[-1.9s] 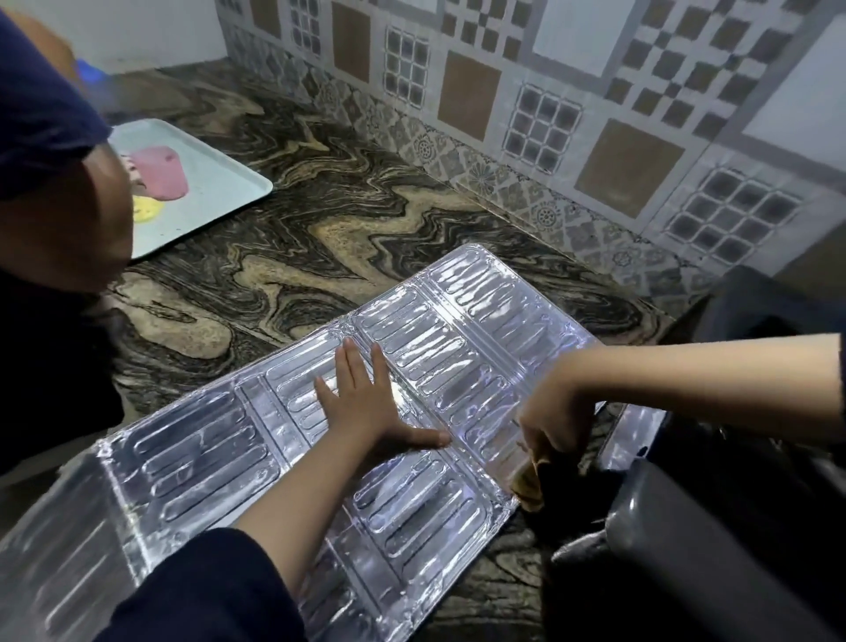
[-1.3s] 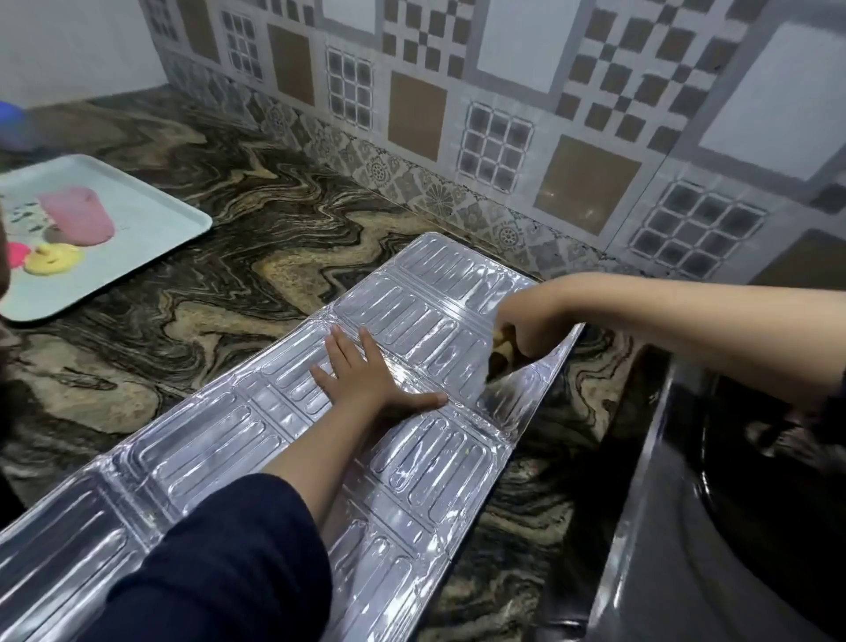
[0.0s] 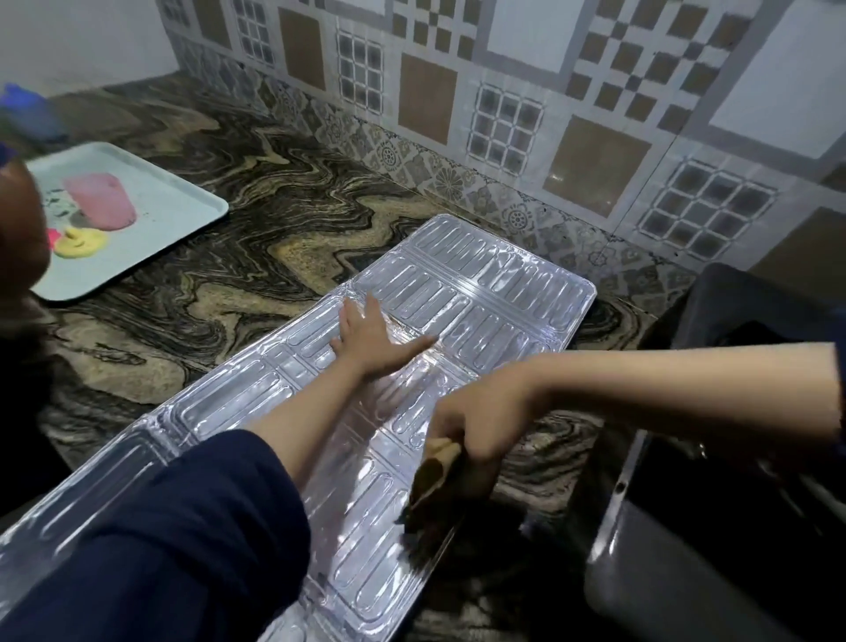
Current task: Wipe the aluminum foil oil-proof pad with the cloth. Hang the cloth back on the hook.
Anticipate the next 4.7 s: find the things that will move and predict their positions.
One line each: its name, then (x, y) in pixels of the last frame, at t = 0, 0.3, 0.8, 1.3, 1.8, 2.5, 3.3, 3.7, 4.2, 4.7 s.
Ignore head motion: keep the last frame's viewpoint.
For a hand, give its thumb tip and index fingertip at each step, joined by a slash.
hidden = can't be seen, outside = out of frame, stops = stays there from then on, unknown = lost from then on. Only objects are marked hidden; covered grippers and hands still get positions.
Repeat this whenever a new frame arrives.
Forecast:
brown cloth: (430, 479) (486, 380) (483, 385) (459, 372) (498, 465) outside outside outside outside outside
aluminum foil oil-proof pad: (337, 443) (319, 451) (320, 455) (506, 259) stops
left hand: (442, 340)/(369, 291) (368, 471)/(300, 366) (391, 483)/(321, 366) (429, 411)/(402, 359) (530, 421)/(514, 366) unknown
right hand: (475, 450)/(459, 466) (523, 365)/(502, 376) (513, 370)/(487, 376) (507, 363)/(470, 356) (583, 473)/(543, 412) unknown

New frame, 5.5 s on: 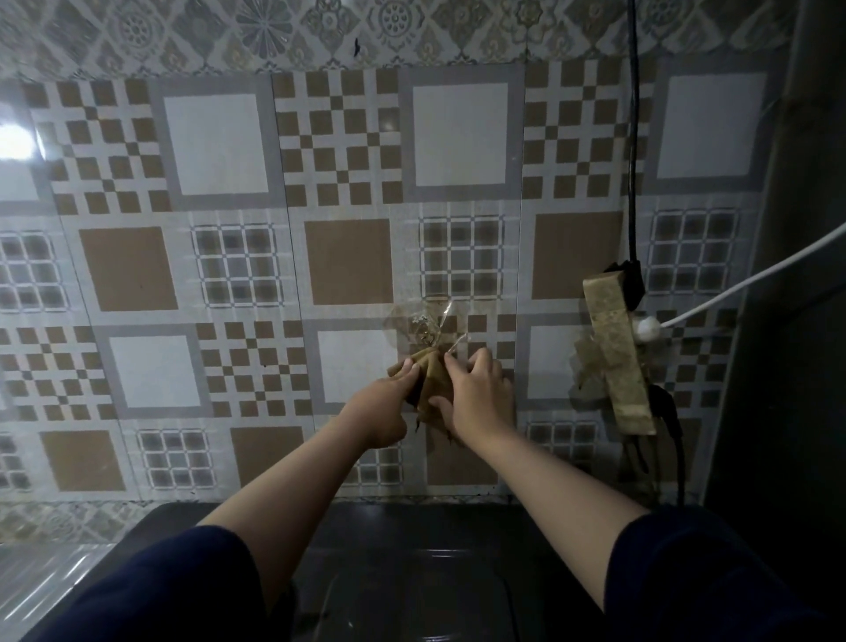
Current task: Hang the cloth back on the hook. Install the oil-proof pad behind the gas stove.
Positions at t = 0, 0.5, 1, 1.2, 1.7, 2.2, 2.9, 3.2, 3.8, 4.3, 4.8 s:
brown cloth: (431, 384) (426, 380) (413, 381) (434, 366) stops
aluminum foil oil-proof pad: (42, 580) (42, 580) (42, 580) (42, 580) (42, 580) (42, 580) outside outside outside outside (98, 386)
left hand: (393, 415)/(418, 350) (396, 420)/(416, 354) (370, 406)/(385, 353) (274, 446)/(294, 391) outside unknown
right hand: (432, 392)/(448, 348) (425, 392)/(453, 359) (423, 371)/(440, 330) (341, 415)/(357, 373) outside outside outside outside outside outside outside

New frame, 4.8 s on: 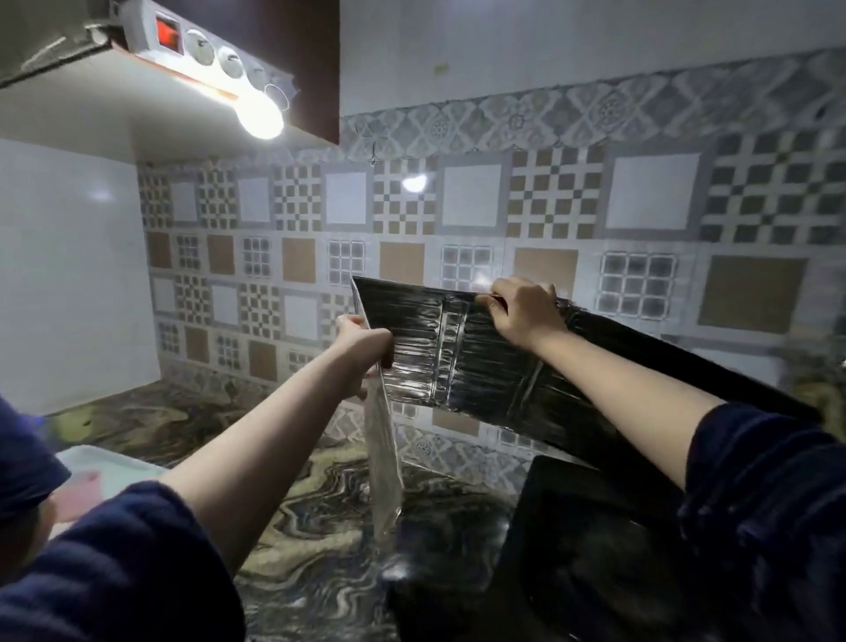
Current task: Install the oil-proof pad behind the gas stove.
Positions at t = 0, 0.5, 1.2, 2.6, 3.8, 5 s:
aluminum foil oil-proof pad: (463, 357) (538, 394) (565, 411) (585, 419) (621, 433) (637, 438)
left hand: (387, 354)/(368, 325) (432, 387)/(450, 376) (460, 387)/(472, 374) (490, 398)/(501, 395) (536, 401)/(540, 396) (558, 381)/(560, 403)
right hand: (483, 297)/(494, 305) (547, 329)/(564, 339) (578, 347)/(594, 356) (701, 377)/(706, 384) (754, 403)/(732, 389) (725, 419)/(726, 393)

